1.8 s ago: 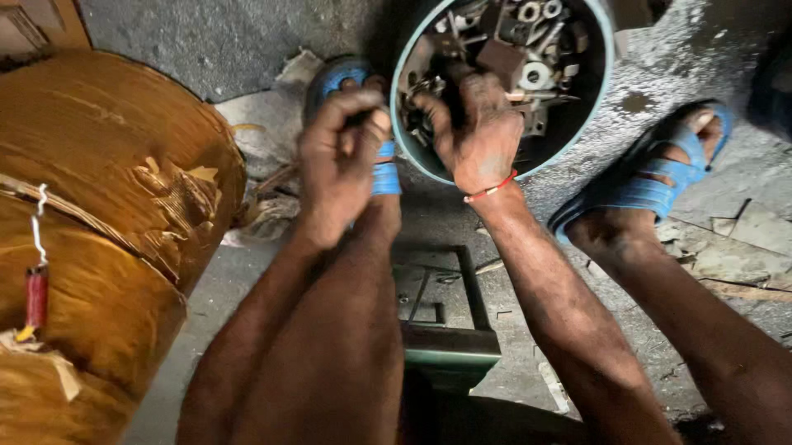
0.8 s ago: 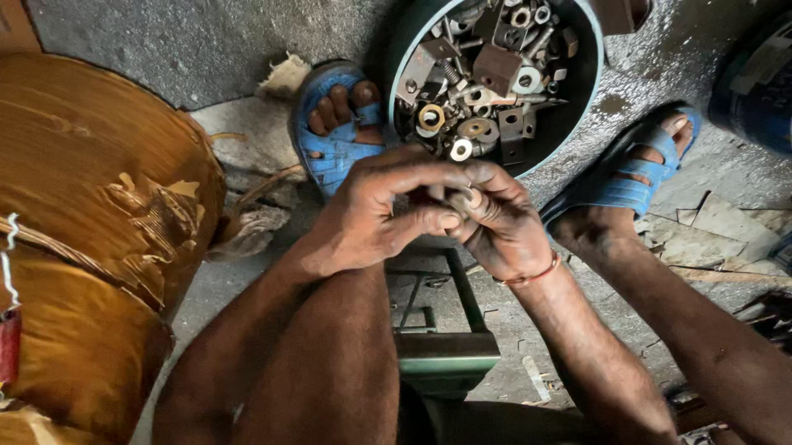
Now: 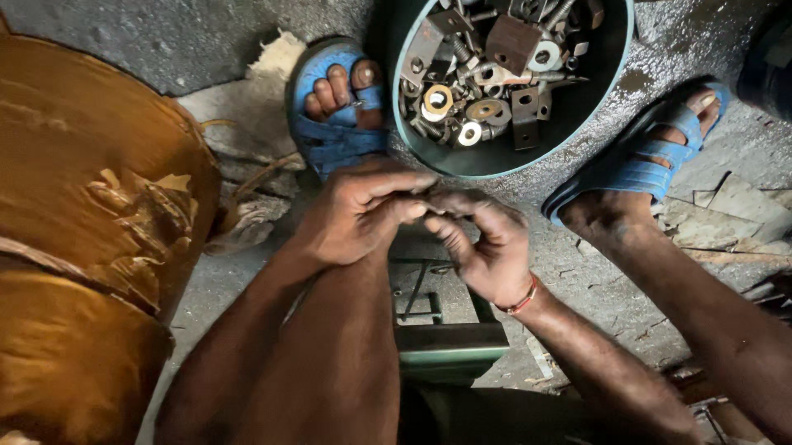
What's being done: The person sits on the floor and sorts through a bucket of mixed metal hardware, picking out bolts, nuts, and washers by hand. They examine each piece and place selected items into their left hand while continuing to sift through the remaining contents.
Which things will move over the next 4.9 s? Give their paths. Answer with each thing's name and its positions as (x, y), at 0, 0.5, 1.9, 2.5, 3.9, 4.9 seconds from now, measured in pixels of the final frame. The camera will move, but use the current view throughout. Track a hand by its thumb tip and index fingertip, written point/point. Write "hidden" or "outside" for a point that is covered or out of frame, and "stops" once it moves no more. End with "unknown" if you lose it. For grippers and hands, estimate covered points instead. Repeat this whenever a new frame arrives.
short steel bolt: (431, 204) (369, 148) (324, 115) (330, 118) (348, 110) (330, 112)
rusty brown metal bracket: (512, 43) hidden (471, 194) hidden (453, 199) (453, 199)
left hand: (417, 207)/(429, 177) (360, 162)/(368, 144) (327, 138)/(323, 118) (333, 139)/(328, 120) (354, 132)/(348, 110) (335, 134)/(327, 110)
right hand: (434, 221)/(444, 202) (499, 65)/(528, 42) (497, 225)/(493, 205) (457, 174)/(466, 133) (531, 120)/(558, 70) (491, 101)/(518, 59)

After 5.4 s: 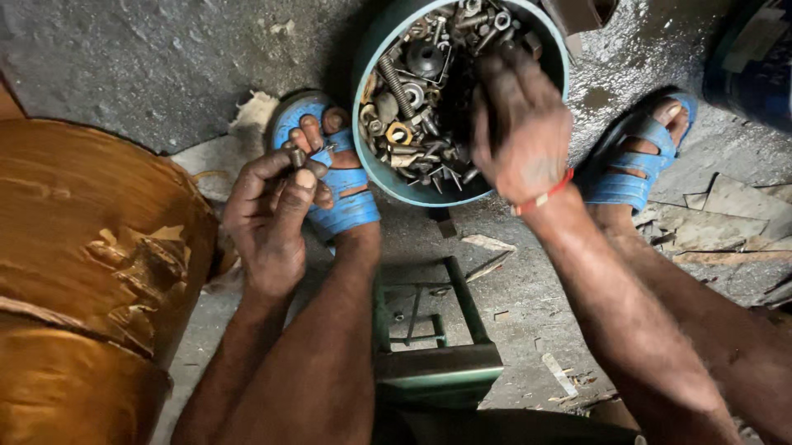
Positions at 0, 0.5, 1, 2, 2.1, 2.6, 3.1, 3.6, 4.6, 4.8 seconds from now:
short steel bolt: (297, 158) (293, 158) (270, 153) (287, 151) (284, 151) (278, 160) (358, 197) (377, 210) (366, 233) (374, 247)
hex-head steel bolt: hidden hidden hidden hidden hidden hidden (435, 209) (430, 225) (408, 245) (410, 247)
left hand: (303, 178)/(297, 157) (300, 181)/(294, 160) (276, 173)/(270, 156) (286, 171)/(288, 150) (287, 171)/(287, 152) (283, 177)/(280, 159) (374, 209)/(375, 200) (395, 231)/(404, 204) (394, 258)/(395, 225) (393, 267)/(395, 233)
right hand: (484, 99)/(490, 70) (481, 97)/(491, 39) (483, 173)/(485, 154) (495, 99)/(492, 31) (490, 111)/(489, 43) (494, 122)/(507, 108) (442, 226)/(449, 200) (435, 243)/(472, 200) (411, 259)/(421, 239) (411, 258)/(421, 240)

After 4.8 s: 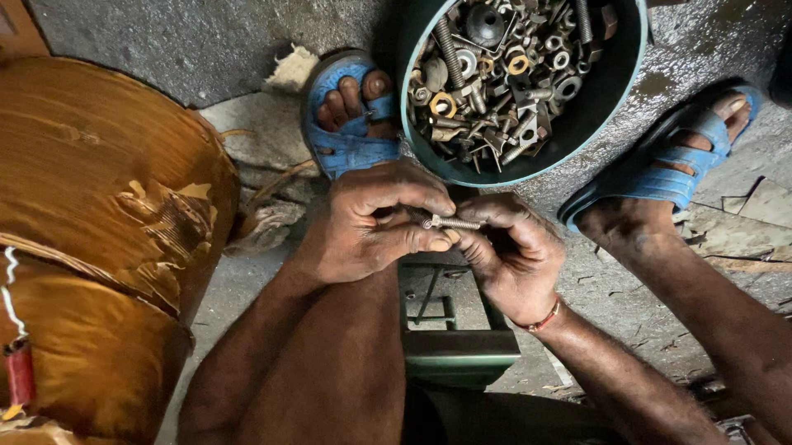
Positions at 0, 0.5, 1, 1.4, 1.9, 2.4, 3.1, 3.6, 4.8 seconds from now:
short steel bolt: (421, 220) (420, 209) (383, 180) (379, 178) (383, 178) (391, 200) (390, 201) (390, 200) hidden
hex-head steel bolt: (455, 224) (457, 217) (427, 185) (427, 174) (421, 177) (432, 209) (428, 207) (427, 208) (438, 217)
left hand: (439, 242)/(444, 208) (430, 229)/(440, 202) (404, 193)/(412, 179) (406, 195)/(409, 171) (405, 189)/(416, 167) (409, 215)/(421, 198) (408, 212)/(418, 195) (410, 208)/(418, 198) (407, 210)/(427, 199)
right hand: (453, 235)/(465, 218) (455, 231)/(466, 215) (562, 131)/(565, 113) (562, 71)/(549, 28) (480, 171)/(474, 158) (453, 230)/(456, 205) (465, 207)/(462, 191) (454, 229)/(455, 209) (462, 197)/(442, 236)

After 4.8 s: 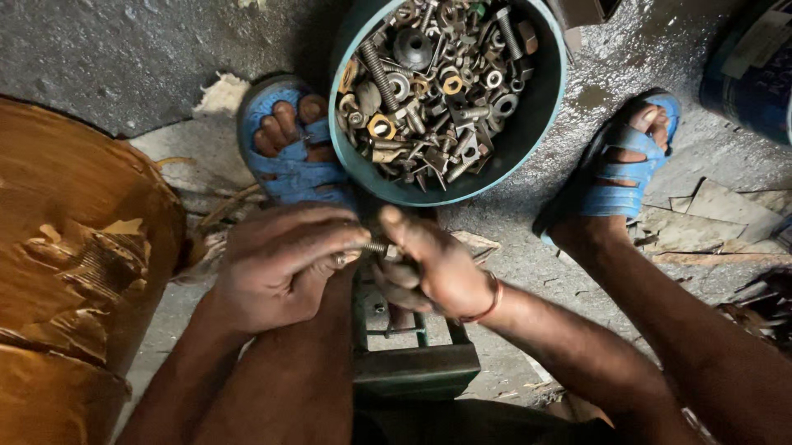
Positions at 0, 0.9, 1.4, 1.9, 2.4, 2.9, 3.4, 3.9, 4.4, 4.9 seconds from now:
short steel bolt: hidden hidden (306, 211) hidden hidden hidden hidden hidden (295, 189) (296, 184)
hex-head steel bolt: (375, 247) (363, 236) (355, 228) (307, 233) (308, 238) (301, 235) (305, 237) (311, 233) (310, 232) hidden
small hex nut: (392, 252) (380, 238) (373, 229) (310, 258) (311, 262) (303, 259) (308, 254) (312, 247) (316, 241) hidden
left hand: (338, 245)/(355, 234) (345, 250)/(361, 227) (329, 227)/(347, 220) (273, 186)/(325, 223) (278, 189)/(325, 226) (274, 186)/(317, 223) (285, 192)/(317, 226) (298, 188)/(329, 216) (306, 197)/(331, 197) (301, 204)/(332, 177)
right hand: (400, 223)/(386, 261) (397, 241)/(404, 272) (534, 157)/(519, 126) (519, 131)/(535, 130) (523, 121)/(544, 126) (532, 162)/(524, 155) (452, 171)/(437, 152) (515, 177)/(512, 158) (507, 131)/(504, 108) (456, 108)/(454, 80)

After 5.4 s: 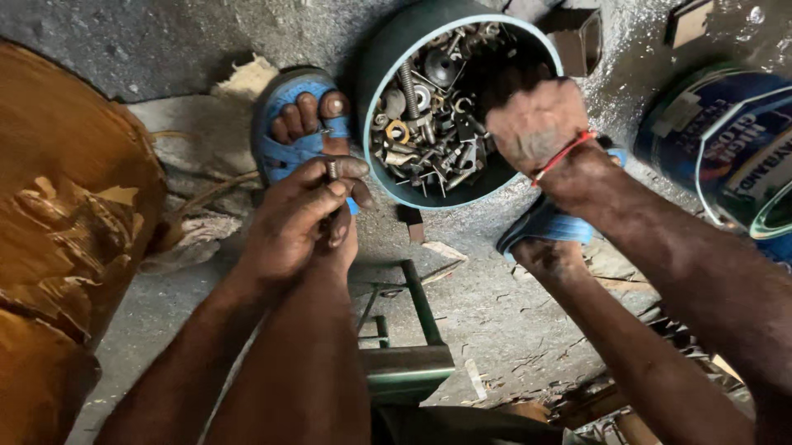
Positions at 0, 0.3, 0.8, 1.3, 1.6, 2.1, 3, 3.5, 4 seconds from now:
short steel bolt: (332, 171) (329, 174) (341, 172) (337, 183) (343, 183) (359, 190) (352, 196) (346, 191) (342, 189)
shiny flat washer: hidden hidden (482, 164) (517, 162) (508, 206) (462, 210) (356, 219) (350, 221) (347, 220)
left hand: (334, 189)/(358, 171) (332, 193)/(357, 176) (348, 188)/(370, 174) (346, 197)/(361, 184) (353, 196)/(365, 180) (344, 189)/(390, 195) (332, 191)/(375, 215) (332, 195)/(367, 220) (327, 194)/(363, 217)
right hand: (506, 128)/(520, 136) (510, 117)/(517, 111) (505, 171)/(494, 168) (520, 177)/(528, 173) (489, 209)/(492, 193) (416, 301)/(424, 276) (435, 204)/(448, 164) (468, 205)/(470, 185) (524, 168)/(530, 156)

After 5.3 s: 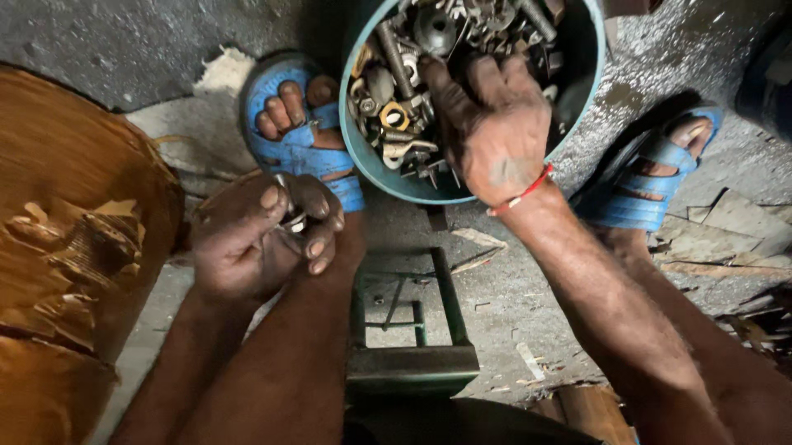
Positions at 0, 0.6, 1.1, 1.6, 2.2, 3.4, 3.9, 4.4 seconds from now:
short steel bolt: (281, 185) (288, 185) (286, 185) (286, 187) (300, 190) (311, 167) (299, 157) (284, 150)
shiny flat washer: (295, 220) (299, 217) (296, 222) (298, 219) (298, 223) (311, 193) (302, 181) (288, 175)
small steel screw: hidden hidden hidden hidden (462, 165) (301, 221) (290, 203) (277, 198)
left hand: (259, 191)/(308, 216) (266, 190)/(315, 210) (268, 196)/(316, 212) (269, 195)/(321, 206) (272, 191)/(337, 196) (291, 159)/(346, 171) (281, 163)/(325, 170) (263, 157)/(311, 167)
right hand: (446, 103)/(444, 73) (502, 159)/(505, 164) (476, 202)/(487, 190) (467, 67)/(469, 32) (490, 171)/(475, 150) (359, 258)/(375, 230) (446, 148)/(451, 126) (490, 133)/(500, 100)

